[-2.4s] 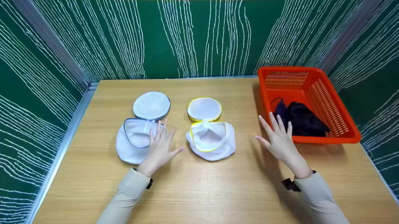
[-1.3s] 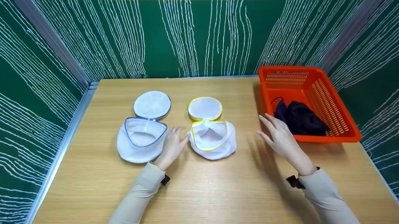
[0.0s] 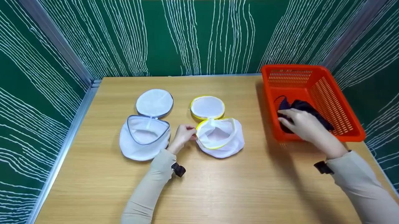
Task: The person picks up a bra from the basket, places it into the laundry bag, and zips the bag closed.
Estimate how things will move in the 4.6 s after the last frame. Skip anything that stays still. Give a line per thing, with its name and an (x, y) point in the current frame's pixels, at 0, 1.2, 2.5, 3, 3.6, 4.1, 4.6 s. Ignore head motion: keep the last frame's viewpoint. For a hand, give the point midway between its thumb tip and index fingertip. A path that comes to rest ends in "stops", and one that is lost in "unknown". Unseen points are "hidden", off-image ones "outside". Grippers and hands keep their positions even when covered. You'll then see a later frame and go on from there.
black bra: (307, 110) (307, 110) hidden (307, 114) (308, 101) (307, 89) (295, 85)
right hand: (286, 115) (302, 110) unknown

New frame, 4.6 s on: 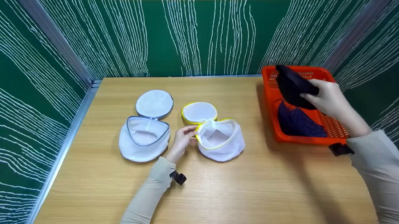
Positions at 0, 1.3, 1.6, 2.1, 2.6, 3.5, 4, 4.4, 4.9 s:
black bra: (294, 88) (254, 100) (245, 103) (233, 108) (224, 115) (222, 127) (222, 132) (219, 135) (218, 136)
white mesh laundry bag with yellow zipper: (219, 139) (219, 139) (220, 140) (219, 142) (220, 145) (219, 148) stops
right hand: (309, 89) (269, 102) (261, 105) (250, 109) (242, 116) (241, 127) (239, 132) (235, 134) (234, 137)

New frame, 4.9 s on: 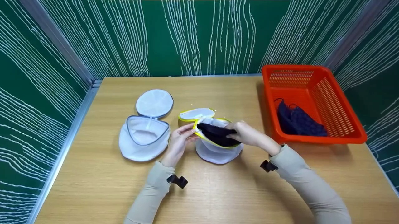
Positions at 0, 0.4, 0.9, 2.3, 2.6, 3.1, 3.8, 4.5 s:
right hand: (234, 135) (228, 134) (227, 136) (226, 139) (222, 142) (226, 148) (229, 138) (243, 129)

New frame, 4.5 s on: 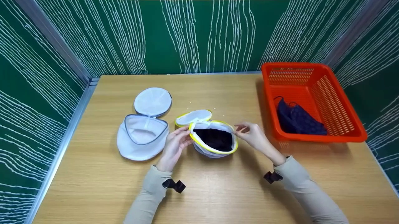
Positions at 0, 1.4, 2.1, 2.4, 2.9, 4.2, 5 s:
left hand: (197, 128) (195, 128) (196, 127) (194, 127) (193, 121) (195, 117) (195, 109)
right hand: (242, 128) (250, 131) (249, 129) (245, 121) (239, 114) (230, 112) (233, 104)

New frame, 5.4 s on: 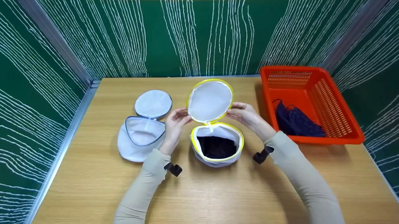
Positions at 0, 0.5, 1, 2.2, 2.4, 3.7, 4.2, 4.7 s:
black bra: (217, 147) (217, 147) (217, 147) (217, 147) (217, 147) hidden hidden (207, 158)
white mesh laundry bag with yellow zipper: (216, 139) (217, 140) (217, 141) (216, 144) (215, 145) (220, 146) (222, 150) (221, 155)
left hand: (197, 112) (199, 116) (201, 123) (201, 127) (202, 127) (207, 132) (213, 138) (212, 138)
right hand: (236, 107) (239, 110) (241, 115) (242, 120) (241, 121) (230, 121) (231, 128) (232, 135)

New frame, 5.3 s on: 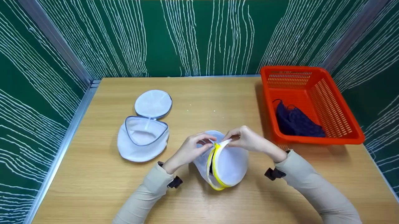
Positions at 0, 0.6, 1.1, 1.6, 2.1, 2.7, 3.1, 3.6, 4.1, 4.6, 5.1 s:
white mesh laundry bag with yellow zipper: (221, 160) (222, 161) (221, 162) (222, 162) (224, 156) (226, 153) (225, 155) (226, 154) (226, 153) (226, 157) (225, 158)
left hand: (223, 141) (224, 147) (224, 150) (223, 149) (217, 151) (216, 153) (213, 151) (214, 142) (215, 138) (218, 141) (218, 143)
right hand: (232, 144) (233, 145) (233, 147) (233, 146) (238, 138) (242, 133) (240, 135) (229, 134) (224, 135) (225, 141) (226, 144)

